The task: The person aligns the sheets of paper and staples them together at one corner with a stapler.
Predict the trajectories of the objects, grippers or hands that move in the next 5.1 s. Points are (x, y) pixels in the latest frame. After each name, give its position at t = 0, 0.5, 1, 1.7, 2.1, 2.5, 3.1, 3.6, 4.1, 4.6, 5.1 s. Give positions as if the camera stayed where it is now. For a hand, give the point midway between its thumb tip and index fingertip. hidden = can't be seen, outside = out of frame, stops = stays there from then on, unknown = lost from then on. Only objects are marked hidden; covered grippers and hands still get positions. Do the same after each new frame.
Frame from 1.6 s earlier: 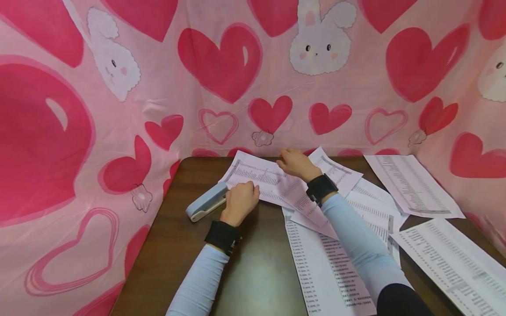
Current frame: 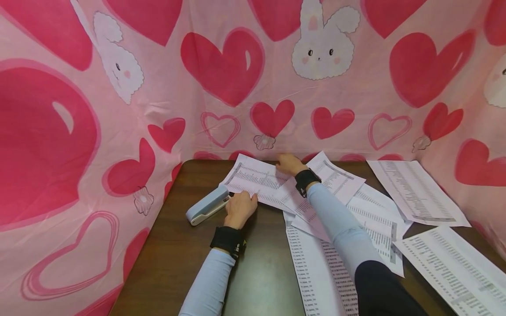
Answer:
printed paper sheet: (263, 183) (263, 184) (261, 182) (259, 174) (251, 166) (246, 159) (246, 160) (257, 167) (261, 180) (262, 196) (261, 214)
left hand: (248, 201) (247, 202) (248, 199) (247, 194) (232, 183) (218, 172) (213, 167) (220, 170) (220, 180) (217, 193) (216, 210)
right hand: (273, 163) (273, 166) (274, 169) (273, 162) (270, 159) (264, 153) (268, 157) (282, 168) (292, 184) (296, 203) (300, 223)

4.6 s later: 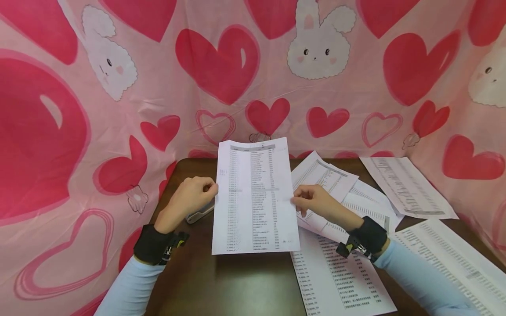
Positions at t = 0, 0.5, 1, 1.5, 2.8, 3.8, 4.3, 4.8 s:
printed paper sheet: (255, 195) (253, 213) (254, 229) (255, 242) (249, 259) stops
left hand: (209, 191) (208, 208) (212, 224) (212, 236) (209, 255) (210, 237) (219, 220) (233, 207)
right hand: (289, 203) (292, 222) (291, 240) (292, 252) (285, 269) (290, 253) (298, 224) (310, 202)

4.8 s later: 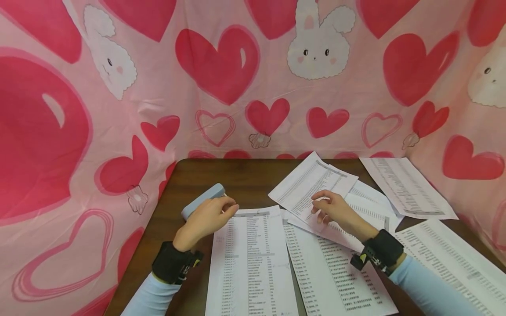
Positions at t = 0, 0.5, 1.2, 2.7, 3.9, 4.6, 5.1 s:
left hand: (233, 208) (248, 198) (268, 191) (283, 183) (275, 184) (273, 190) (275, 189)
right hand: (310, 202) (318, 191) (331, 182) (347, 179) (351, 187) (347, 187) (349, 183)

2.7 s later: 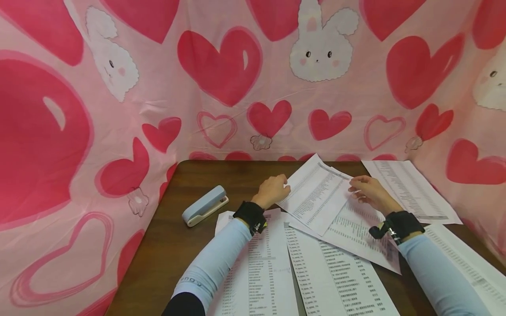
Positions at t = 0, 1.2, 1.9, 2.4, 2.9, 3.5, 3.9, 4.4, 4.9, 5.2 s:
printed paper sheet: (316, 191) (316, 191) (316, 192) (317, 193) (317, 191) (309, 190) (303, 192) (296, 192) (285, 195) (279, 201)
left hand: (285, 186) (276, 186) (275, 192) (276, 192) (278, 186) (267, 196) (262, 200) (255, 203) (243, 212) (236, 220)
right hand: (349, 182) (354, 190) (350, 190) (352, 186) (351, 180) (345, 175) (337, 172) (329, 170) (320, 173) (312, 176)

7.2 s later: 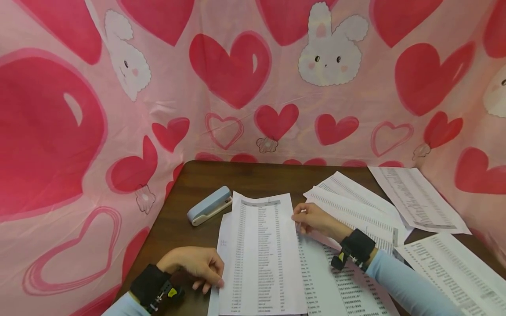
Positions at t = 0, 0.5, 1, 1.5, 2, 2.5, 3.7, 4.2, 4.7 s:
printed paper sheet: (263, 252) (257, 260) stops
left hand: (212, 291) (208, 295) (202, 295) (203, 281) (232, 258) (251, 245) (282, 221) (289, 207) (296, 201)
right hand: (291, 220) (286, 225) (283, 227) (287, 221) (300, 208) (316, 197) (361, 201) (375, 205) (391, 210)

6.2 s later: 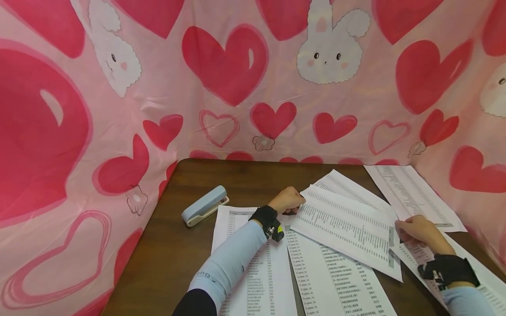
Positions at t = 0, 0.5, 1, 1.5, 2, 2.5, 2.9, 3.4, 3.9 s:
printed paper sheet: (345, 227) (345, 228) (346, 227) (344, 224) (334, 218) (330, 212) (323, 208) (313, 211) (307, 218)
left hand: (301, 206) (299, 205) (300, 204) (297, 203) (286, 201) (281, 198) (275, 199) (267, 218) (261, 239)

